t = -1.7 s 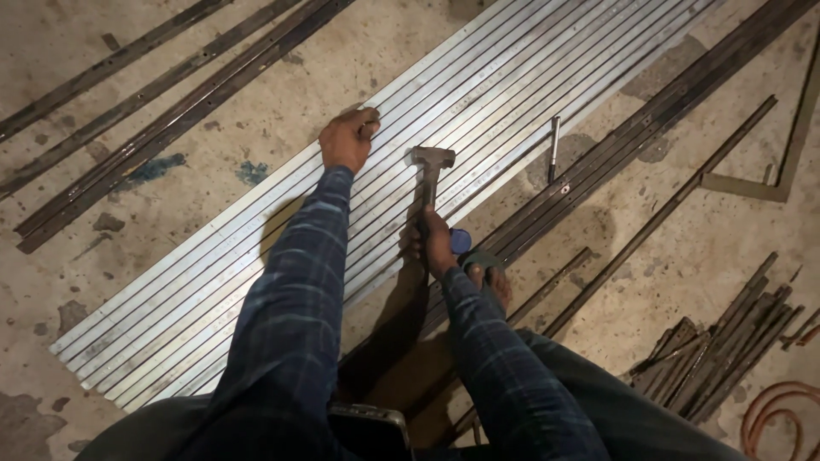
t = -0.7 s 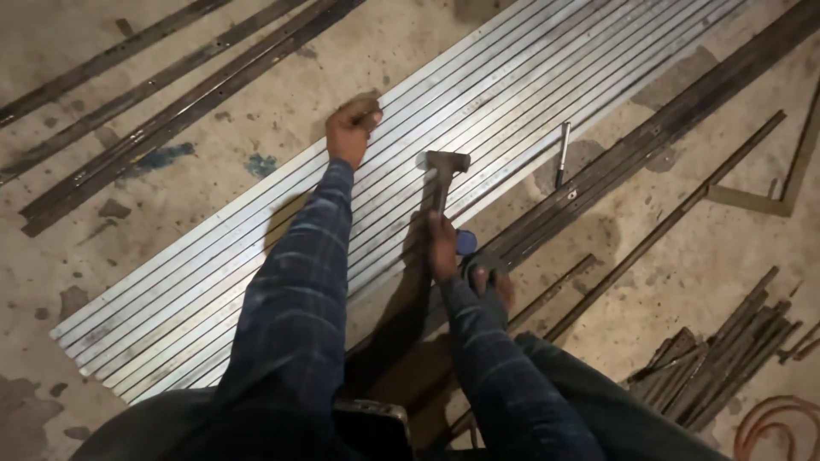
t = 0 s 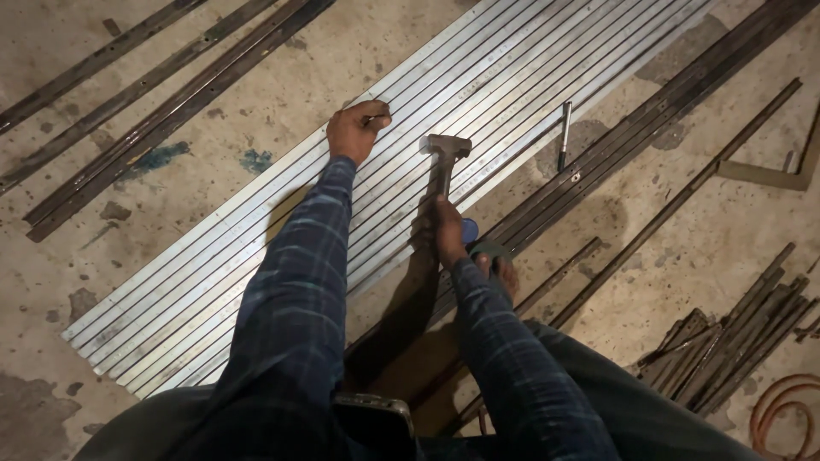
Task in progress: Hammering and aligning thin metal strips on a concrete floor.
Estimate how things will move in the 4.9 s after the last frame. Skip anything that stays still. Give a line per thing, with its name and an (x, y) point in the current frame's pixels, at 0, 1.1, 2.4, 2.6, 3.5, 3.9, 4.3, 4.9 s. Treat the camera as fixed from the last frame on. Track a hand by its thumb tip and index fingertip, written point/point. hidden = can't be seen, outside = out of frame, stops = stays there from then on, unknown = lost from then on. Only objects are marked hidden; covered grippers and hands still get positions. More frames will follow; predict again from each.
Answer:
short-handled steel hammer: (442, 177) (438, 181) (436, 144) (412, 157) (451, 196) stops
small metal center punch: (375, 120) (378, 124) (382, 129) (380, 129) (389, 132) (391, 135) (390, 136) (396, 143)
left hand: (388, 120)/(386, 111) (378, 124)/(382, 122) (377, 132)/(385, 122) (380, 135)/(383, 127) (399, 133)/(399, 122) (404, 136)/(403, 125) (402, 138)/(401, 128) (400, 143)/(401, 138)
right hand: (442, 195)/(430, 208) (439, 193)/(423, 208) (424, 172)/(429, 179) (412, 182)/(424, 188) (453, 215)/(443, 230) (453, 216)/(441, 232) (451, 217)/(440, 232) (444, 218)/(439, 225)

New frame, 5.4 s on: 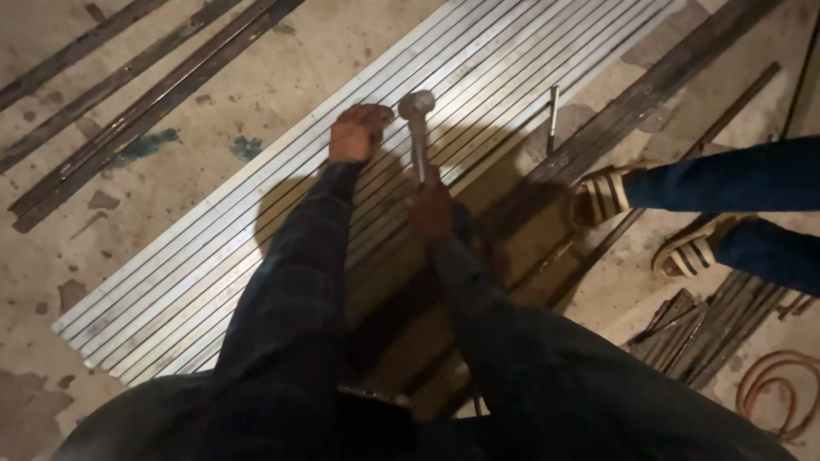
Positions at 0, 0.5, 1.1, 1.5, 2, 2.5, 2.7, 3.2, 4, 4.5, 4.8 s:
short-handled steel hammer: (419, 145) (440, 181) (434, 187) (434, 181) (427, 181) (421, 125) (405, 135) (423, 182) (416, 179) (426, 167) (431, 175)
small metal center punch: (384, 118) (367, 106) (382, 127) (383, 123) (382, 131) (374, 124) (373, 118) (366, 118) (368, 127) (375, 102) (387, 113)
left hand: (385, 123)/(388, 118) (382, 109)/(381, 96) (392, 127)/(393, 119) (393, 121)/(394, 115) (383, 129)/(391, 125) (373, 121)/(377, 120) (372, 121)/(373, 117) (377, 115)/(375, 110) (380, 126)/(379, 121) (387, 103)/(387, 93) (395, 112)/(396, 106)
right hand: (416, 167)/(424, 166) (433, 203)/(426, 214) (428, 208)/(423, 216) (428, 203)/(425, 214) (430, 195)/(413, 205) (409, 150)/(415, 155) (401, 160)/(413, 165) (428, 197)/(413, 209) (425, 195)/(414, 209) (435, 188)/(424, 195) (438, 196)/(424, 209)

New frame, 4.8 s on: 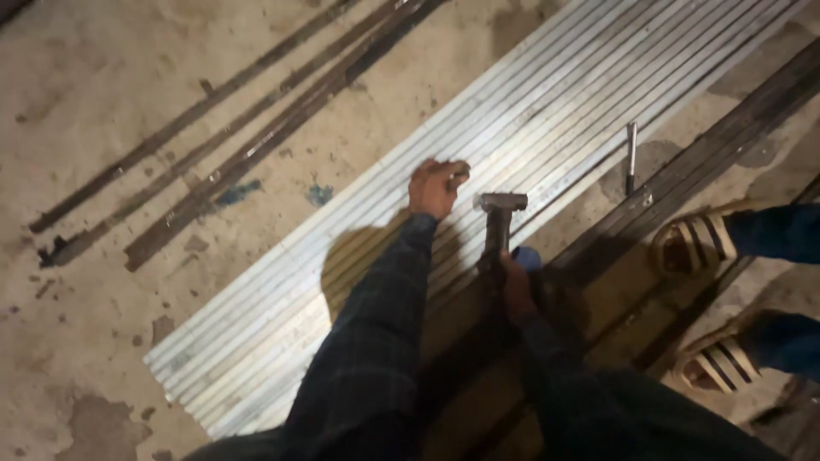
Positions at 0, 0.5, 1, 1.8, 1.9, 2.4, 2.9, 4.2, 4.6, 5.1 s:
short-handled steel hammer: (497, 233) (503, 248) (483, 230) (484, 233) (484, 231) (502, 201) (491, 223) stops
small metal center punch: (456, 178) (463, 192) (442, 177) (445, 178) (445, 177) (444, 176) (436, 175) (436, 183) stops
left hand: (463, 177)/(464, 170) (461, 189)/(463, 181) (447, 177)/(449, 171) (448, 180)/(449, 176) (447, 179)/(447, 175) (443, 184)/(447, 175) (444, 174)/(445, 168) (441, 183)/(444, 175) stops
right hand: (505, 253)/(490, 266) (501, 250)/(490, 260) (489, 248)/(477, 258) (489, 247)/(465, 256) (487, 245)/(464, 258) (484, 222)/(495, 211) (485, 240)/(485, 259) (490, 240)/(477, 260) stops

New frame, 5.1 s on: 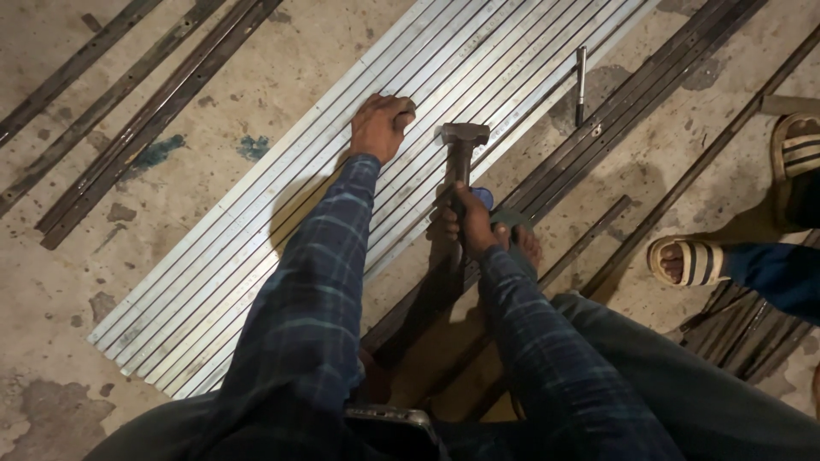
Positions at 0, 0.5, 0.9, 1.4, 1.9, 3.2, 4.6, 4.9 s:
short-handled steel hammer: (459, 166) (460, 166) (457, 166) (455, 145) (475, 147) (461, 162) (440, 165) (431, 182)
small metal center punch: (402, 115) (403, 115) (402, 115) (408, 114) (393, 108) (401, 102) (376, 124) (383, 137)
left hand: (409, 115)/(408, 107) (410, 113)/(410, 107) (408, 113)/(407, 112) (401, 122)/(409, 112) (407, 111)/(408, 106) (393, 110)/(402, 106) (389, 126)/(385, 116) (399, 133)/(391, 126)
right hand: (461, 181)/(449, 203) (461, 181)/(449, 203) (459, 181)/(447, 203) (447, 169)/(455, 175) (466, 170)/(459, 184) (459, 181)/(456, 181) (433, 158)/(432, 182) (428, 179)/(428, 204)

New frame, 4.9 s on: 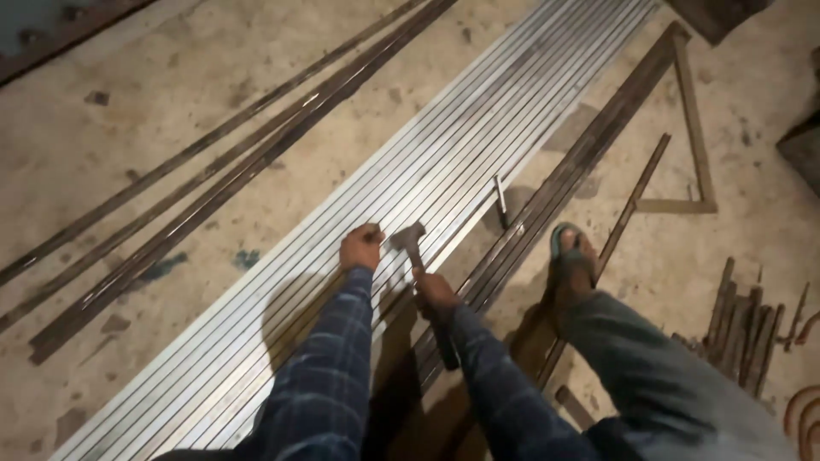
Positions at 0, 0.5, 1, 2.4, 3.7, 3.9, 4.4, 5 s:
right hand: (416, 266)/(418, 289) (418, 258)/(414, 276) (423, 280)/(415, 296) (427, 271)/(416, 284) (419, 277)/(415, 287) (417, 274)/(419, 290) (412, 278)/(418, 289) (432, 290)/(423, 308)

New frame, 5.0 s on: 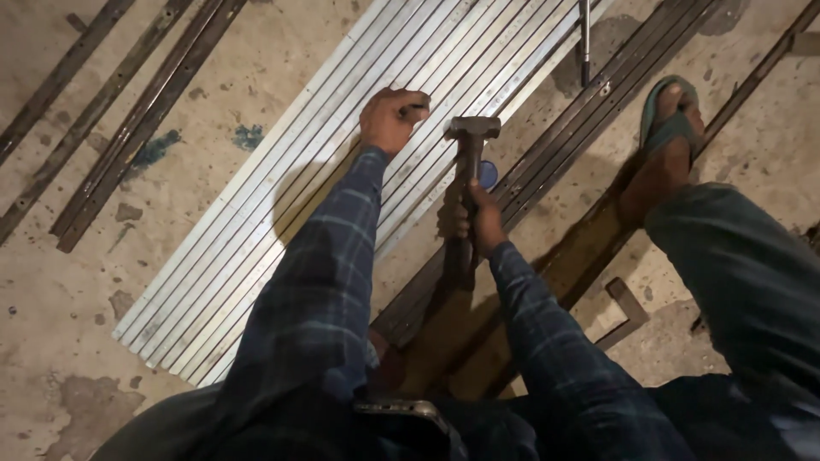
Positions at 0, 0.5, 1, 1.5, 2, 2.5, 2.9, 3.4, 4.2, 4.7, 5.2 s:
short-handled steel hammer: (469, 166) (469, 163) (467, 164) (479, 137) (480, 170) (483, 174) (483, 173) (484, 173) (490, 143) (482, 181) (481, 183)
small metal center punch: (411, 110) (408, 106) (409, 108) (419, 113) (397, 98) (425, 114) (424, 116) (424, 117) (432, 119) (411, 107) (423, 117)
left hand: (423, 112)/(423, 103) (420, 107)/(419, 98) (418, 108)/(416, 99) (414, 117)/(423, 107) (410, 97)/(412, 86) (436, 116)/(437, 105) (433, 118)/(435, 111) (431, 115)/(432, 104) (428, 126)/(433, 113) (421, 109)/(420, 99) (434, 118)/(434, 105)
right hand: (475, 179)/(463, 199) (474, 176)/(462, 196) (473, 176)/(461, 197) (464, 157)/(472, 164) (472, 186)/(472, 187) (482, 188)/(477, 201) (480, 187)/(475, 201) (480, 188)/(474, 202) (473, 165)/(485, 158) (479, 198)/(478, 204) (480, 198)/(471, 207)

